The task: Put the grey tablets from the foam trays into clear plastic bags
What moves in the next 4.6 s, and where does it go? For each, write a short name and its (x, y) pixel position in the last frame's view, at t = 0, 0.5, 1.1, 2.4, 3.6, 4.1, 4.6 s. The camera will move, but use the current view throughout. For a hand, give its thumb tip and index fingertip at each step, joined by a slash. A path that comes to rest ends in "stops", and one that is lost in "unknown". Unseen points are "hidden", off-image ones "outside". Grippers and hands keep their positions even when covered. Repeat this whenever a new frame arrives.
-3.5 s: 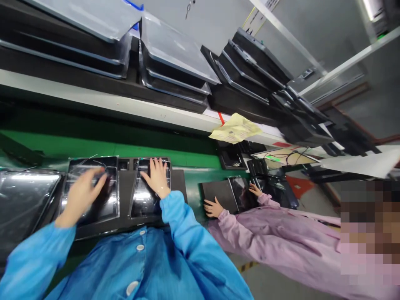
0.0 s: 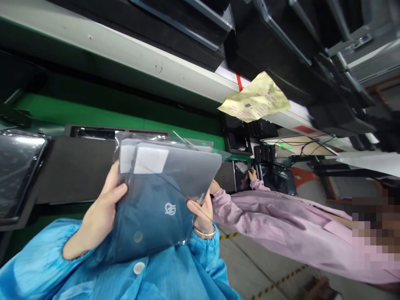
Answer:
grey tablet: (164, 200) (168, 204) (167, 200) (144, 206) (151, 205) (148, 199) (150, 194)
grey tablet: hidden hidden hidden (176, 180) (164, 168) (150, 161) (149, 160)
clear plastic bag with white label: (164, 200) (168, 204) (167, 204) (138, 207) (141, 203) (141, 200) (142, 195)
left hand: (127, 178)/(127, 158) (137, 176)/(141, 161) (161, 192)/(143, 158) unknown
right hand: (182, 201)/(193, 181) (189, 203)/(199, 177) (185, 202)/(198, 176) (166, 214)/(168, 207) (161, 213)/(172, 182) (164, 201)/(171, 180) (162, 200)/(170, 177)

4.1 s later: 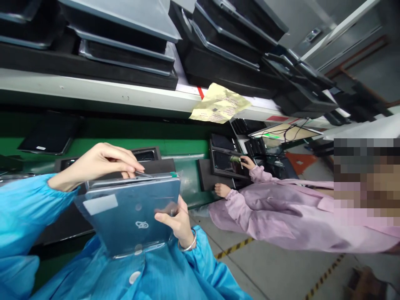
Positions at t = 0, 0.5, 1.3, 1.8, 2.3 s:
grey tablet: (132, 215) (133, 210) (144, 203) stops
clear plastic bag with white label: (130, 218) (130, 213) (144, 206) (144, 208) (145, 201)
left hand: (139, 167)/(141, 168) (136, 168)/(143, 179) (132, 185)/(139, 172) (131, 186)/(116, 159) (117, 187)/(117, 177)
right hand: (152, 215)/(159, 193) (149, 214)/(158, 190) (161, 191)/(165, 180) (160, 194)/(167, 181) (165, 195)/(175, 178)

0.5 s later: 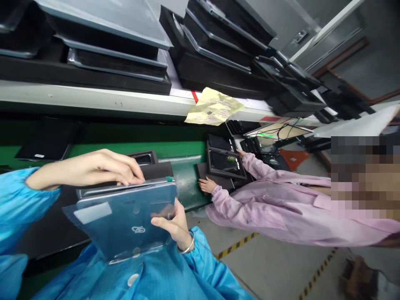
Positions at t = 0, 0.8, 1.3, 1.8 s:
grey tablet: (130, 220) (141, 210) stops
clear plastic bag with white label: (127, 223) (141, 215) (142, 216) (142, 209)
left hand: (131, 177)/(140, 188) (128, 193)/(136, 179) (127, 195)/(111, 167) (113, 196)/(113, 185)
right hand: (147, 223)/(155, 196) (159, 197)/(163, 185) (158, 200)/(164, 187) (163, 202)/(172, 183)

